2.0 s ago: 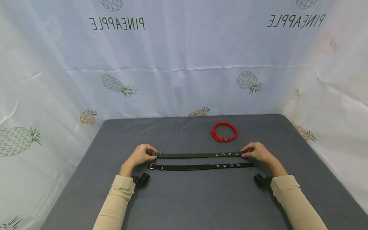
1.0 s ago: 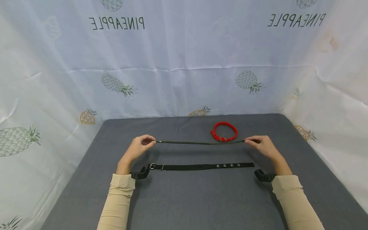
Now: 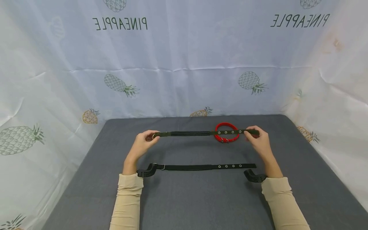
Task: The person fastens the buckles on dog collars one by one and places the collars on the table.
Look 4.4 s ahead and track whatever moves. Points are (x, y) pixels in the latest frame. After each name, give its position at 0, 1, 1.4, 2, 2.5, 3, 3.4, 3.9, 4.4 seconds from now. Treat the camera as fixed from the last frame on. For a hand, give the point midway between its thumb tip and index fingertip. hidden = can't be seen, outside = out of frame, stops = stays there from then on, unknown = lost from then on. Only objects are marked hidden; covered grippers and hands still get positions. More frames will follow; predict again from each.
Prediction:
olive green dog collar: (201, 134) (200, 147) (199, 154) (201, 161) (200, 158) (198, 154) (198, 152) (199, 153) (201, 160)
left hand: (158, 137) (177, 135) (183, 136) (189, 145) (190, 149) (190, 141) (193, 143) stops
right hand: (246, 132) (225, 130) (215, 133) (207, 139) (204, 141) (202, 143) (201, 144) (200, 144) (199, 140)

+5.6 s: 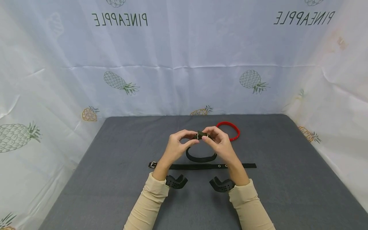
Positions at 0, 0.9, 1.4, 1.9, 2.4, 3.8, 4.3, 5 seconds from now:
left hand: (198, 140) (197, 139) (198, 140) (197, 139) (198, 140) (185, 129) (191, 134) (199, 139)

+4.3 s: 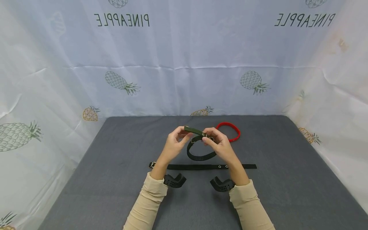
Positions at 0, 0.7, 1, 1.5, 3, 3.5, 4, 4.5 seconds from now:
left hand: (192, 134) (200, 139) stops
right hand: (203, 137) (201, 136) (200, 136) (200, 137) (203, 135) (210, 133) (209, 134) (207, 136)

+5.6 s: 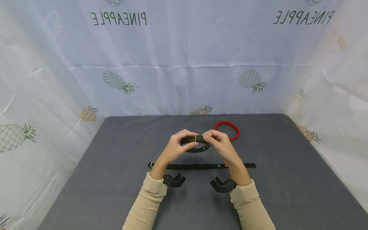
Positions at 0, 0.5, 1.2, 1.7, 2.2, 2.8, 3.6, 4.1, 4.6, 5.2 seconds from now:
olive green dog collar: (196, 150) (196, 149) (196, 150) (196, 153) (197, 152) (194, 150) (192, 148) (194, 140) (191, 127) (191, 121)
left hand: (198, 142) (199, 142) (199, 141) (197, 141) (198, 141) (191, 134) (187, 131) (178, 128) (171, 127) (171, 127)
right hand: (205, 141) (205, 143) (203, 142) (206, 140) (205, 142) (206, 139) (206, 137) (205, 131) (199, 131) (195, 132)

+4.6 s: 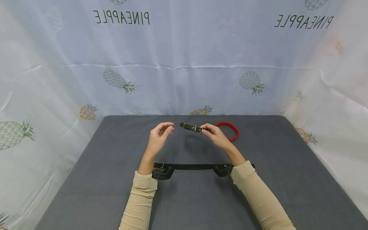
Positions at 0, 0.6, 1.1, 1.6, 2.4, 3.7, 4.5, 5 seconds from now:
black dog collar: (202, 167) (202, 167) (202, 167) (202, 167) (202, 167) (202, 167) (201, 164) (201, 154)
left hand: (173, 127) (172, 127) (175, 128) (172, 138) (170, 148) (161, 162) (160, 166) (157, 158)
right hand: (200, 132) (196, 132) (196, 134) (195, 135) (192, 140) (237, 162) (239, 164) (242, 158)

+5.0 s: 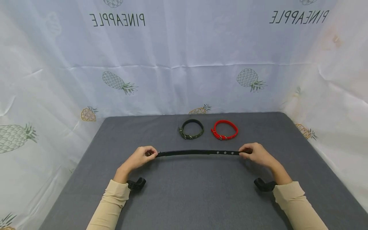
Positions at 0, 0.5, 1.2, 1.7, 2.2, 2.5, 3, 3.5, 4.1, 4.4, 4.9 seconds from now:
black dog collar: (199, 152) (200, 148) (198, 149) (196, 150) (194, 157) (194, 166) (198, 167) (198, 164) (199, 165) (199, 169) (201, 169)
left hand: (156, 157) (157, 150) (161, 142) (167, 140) (175, 139) (181, 141) (187, 143) (190, 147) (195, 150) (196, 152) (198, 153)
right hand: (241, 156) (245, 147) (235, 138) (223, 139) (213, 142) (208, 144) (203, 145) (201, 148) (199, 150) stops

